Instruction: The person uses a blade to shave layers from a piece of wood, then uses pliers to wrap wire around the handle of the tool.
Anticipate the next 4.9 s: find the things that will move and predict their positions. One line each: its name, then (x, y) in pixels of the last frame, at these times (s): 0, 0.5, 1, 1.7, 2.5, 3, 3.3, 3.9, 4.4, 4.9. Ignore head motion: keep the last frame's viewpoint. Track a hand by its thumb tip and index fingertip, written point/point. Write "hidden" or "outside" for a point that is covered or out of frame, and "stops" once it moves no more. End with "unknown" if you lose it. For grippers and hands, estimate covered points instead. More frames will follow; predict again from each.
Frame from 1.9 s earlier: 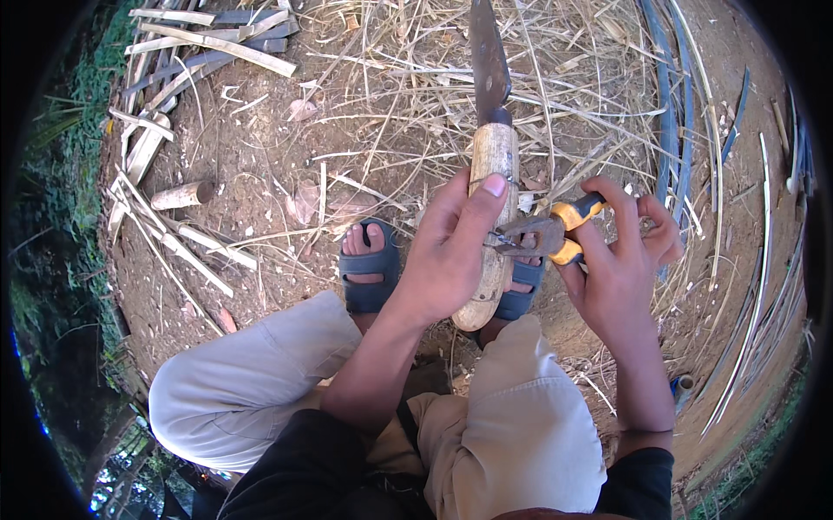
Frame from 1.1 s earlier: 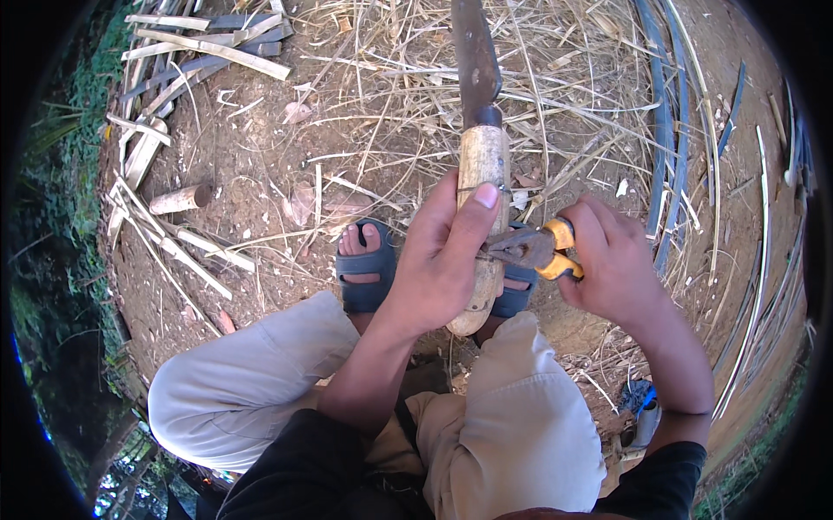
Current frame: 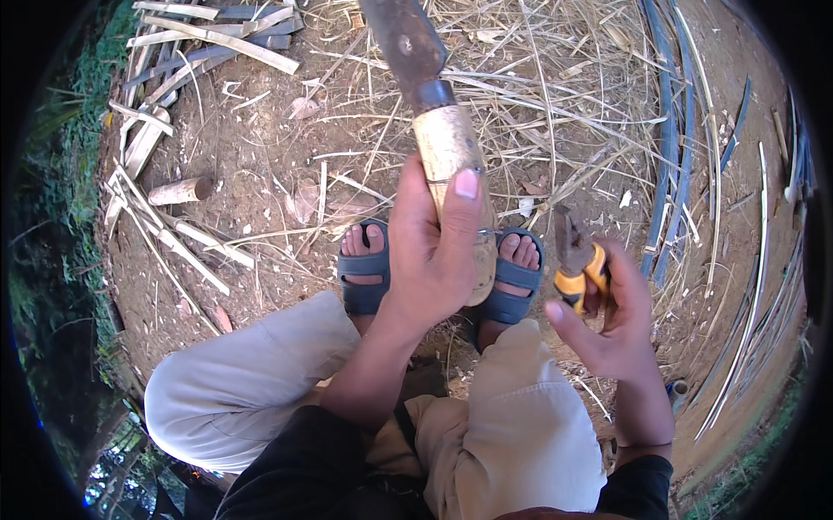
broad knife with wooden handle: (432, 99) (443, 108) (443, 105) (484, 116) (496, 117) (498, 124) (486, 116) (481, 116) (471, 111) (472, 110)
yellow and black pliers: (578, 264) (551, 320) (574, 275) (560, 307) (577, 308) (582, 308) (580, 304) (588, 297) (591, 279) (585, 283)
left hand: (450, 175)/(468, 159) (466, 200)/(467, 162) (469, 191)/(461, 157) (498, 204)/(489, 163) (501, 258)/(487, 159) (492, 269)/(485, 156) (493, 266)/(480, 154) (489, 259)/(479, 156) (489, 245)/(474, 154) (486, 244)/(476, 153)
right hand: (551, 304)/(567, 251) (523, 327)/(528, 318) (545, 308)/(538, 300) (562, 335)/(545, 319) (578, 330)/(562, 334) (611, 345)/(586, 343) (604, 316)/(582, 327) (617, 297)/(594, 317) (609, 295)/(598, 311) (604, 304)/(598, 319)

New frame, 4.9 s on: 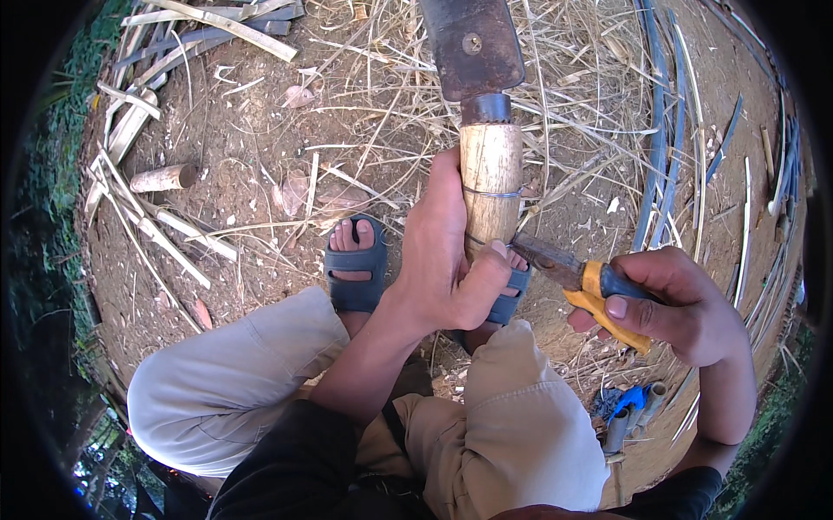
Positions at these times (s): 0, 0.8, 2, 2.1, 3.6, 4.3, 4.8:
broad knife with wooden handle: (485, 109) (500, 125) (502, 129) (502, 128) (503, 108) (509, 114) (526, 126)
yellow and black pliers: (587, 283) (581, 293) (592, 296) (592, 296) (596, 281) (600, 302) (596, 315)
left hand: (493, 243)/(484, 152) (498, 259)/(490, 166) (525, 205)/(488, 189) (526, 205)/(487, 190) (521, 179)/(511, 184) (536, 195)/(492, 179) (548, 223)/(499, 170)
right hand: (606, 303)/(598, 318) (574, 330)/(593, 335) (625, 322)/(622, 282) (628, 320)/(625, 281) (602, 304)/(612, 279) (615, 374)/(608, 338) (595, 350)/(583, 329)

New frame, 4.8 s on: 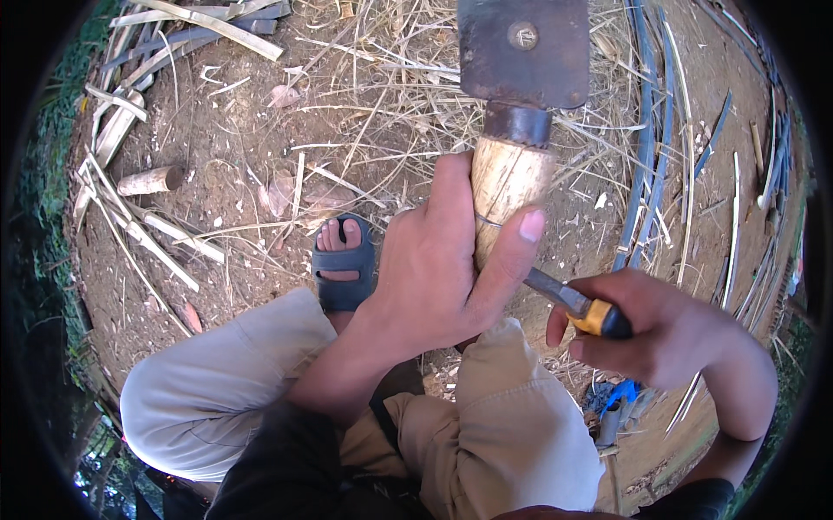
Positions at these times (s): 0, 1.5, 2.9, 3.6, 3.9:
broad knife with wooden handle: (517, 123) (491, 109) (484, 109) (503, 118) (514, 127)
yellow and black pliers: (588, 312) (558, 300) (564, 287) (555, 298) (555, 298)
left hand: (540, 221)/(489, 168) (511, 181)/(482, 178) (503, 174)/(471, 179) (523, 192)/(481, 179) (525, 201)/(475, 189)
right hand: (587, 347)/(575, 326) (539, 340)/(509, 306) (551, 309)/(540, 305) (548, 321)/(555, 322) (549, 328)/(554, 337)

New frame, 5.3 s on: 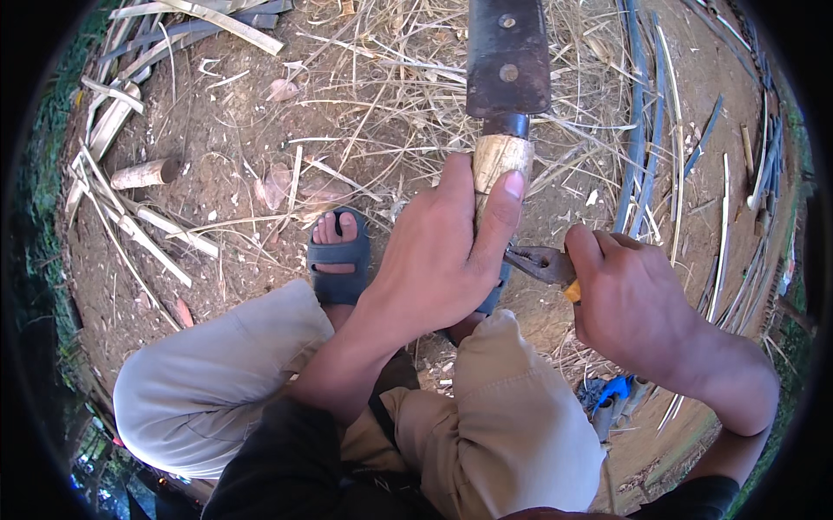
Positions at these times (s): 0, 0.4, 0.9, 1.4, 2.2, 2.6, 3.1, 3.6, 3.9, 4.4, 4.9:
broad knife with wooden handle: (505, 125) (485, 117) (463, 119) (450, 111) (433, 90) (434, 73) (438, 62) (482, 85) (503, 113) (581, 203) (607, 188)
yellow and black pliers: (570, 273) (568, 248) (561, 228) (561, 222) (538, 245) (605, 277) (587, 248) (543, 266) (523, 326) hidden hidden
left hand: (518, 179)/(476, 193) (504, 159)/(475, 189) (470, 138)/(475, 182) (451, 135)/(471, 176) (420, 128)/(469, 150) (418, 121)/(477, 150) (428, 128)/(480, 157) (499, 220)/(496, 166) (520, 248)/(516, 175) (542, 266)/(528, 222) (545, 259)/(540, 209)
right hand: (585, 275)/(591, 265) (598, 238)/(601, 237) (592, 216)/(595, 212) (584, 217)/(585, 215) (550, 255)/(537, 243) (551, 279)/(542, 244) (554, 265)/(537, 239) (544, 269)/(556, 272) (517, 323)/(532, 322) (560, 183)/(557, 197) (588, 164)/(579, 167)

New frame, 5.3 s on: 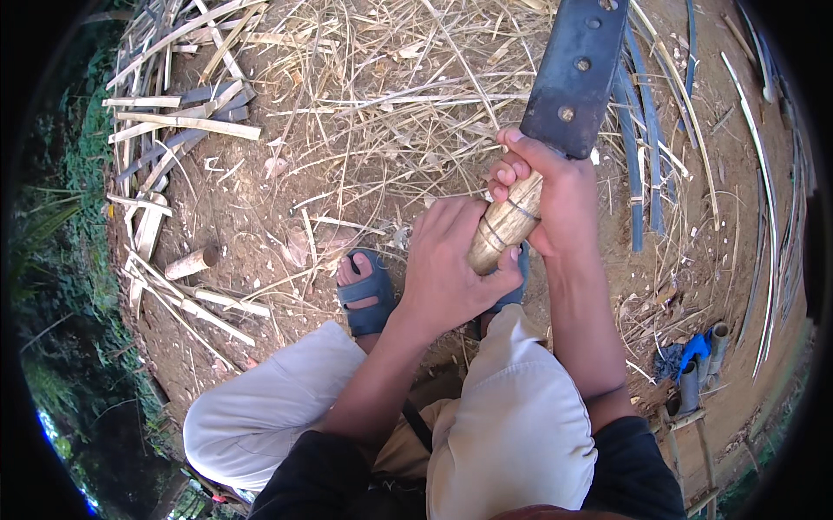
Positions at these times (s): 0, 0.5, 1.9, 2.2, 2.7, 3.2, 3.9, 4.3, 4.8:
broad knife with wooden handle: (552, 149) (567, 133) (495, 85) (505, 69) (522, 46) (493, 77) (523, 86) (524, 104) (517, 135)
left hand: (502, 253)/(488, 206) (493, 224)/(504, 206) (450, 209)/(496, 207) (459, 197)/(505, 187) (449, 203)/(513, 171) (409, 195)/(462, 166) (456, 226)/(477, 188) (443, 246)/(464, 177) (521, 256)/(494, 233)
right hand: (509, 134)/(503, 135) (518, 120)/(506, 122) (458, 254)/(503, 210) (467, 248)/(512, 203) (473, 273)/(519, 243) (477, 241)/(500, 210) (510, 208)/(478, 165) (496, 221)/(443, 183) (493, 182)/(485, 170)

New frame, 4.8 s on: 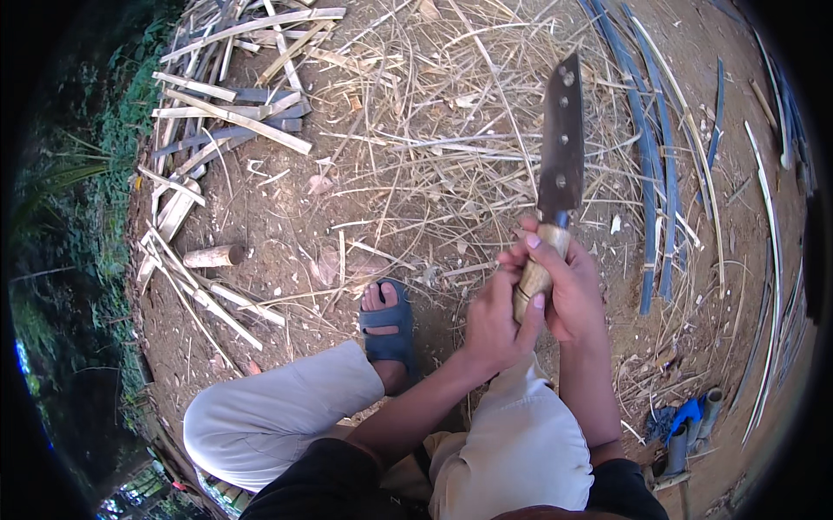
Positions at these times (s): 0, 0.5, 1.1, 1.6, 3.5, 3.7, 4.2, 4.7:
broad knife with wooden handle: (557, 201) (620, 274) (605, 338) (609, 355) (390, 355) (422, 374) (427, 367) (459, 310)
long flat bamboo strip: (238, 118) (238, 118) (238, 118) (238, 118) (364, 307) (402, 336) (384, 366) (394, 377)
left hand: (543, 308)/(522, 284) (381, 144)/(376, 138) (322, 199)/(316, 200) (286, 169)/(283, 178) (335, 388)/(360, 401) (398, 409)/(410, 419) (377, 440)/(390, 445) (386, 439)/(397, 444)
right hand: (532, 240)/(524, 227) (593, 302)/(598, 308) (573, 374)/(595, 373) (574, 348)/(591, 347) (452, 397)/(478, 372) (458, 410)/(481, 383) (482, 374)/(487, 357) (497, 351)/(506, 335)

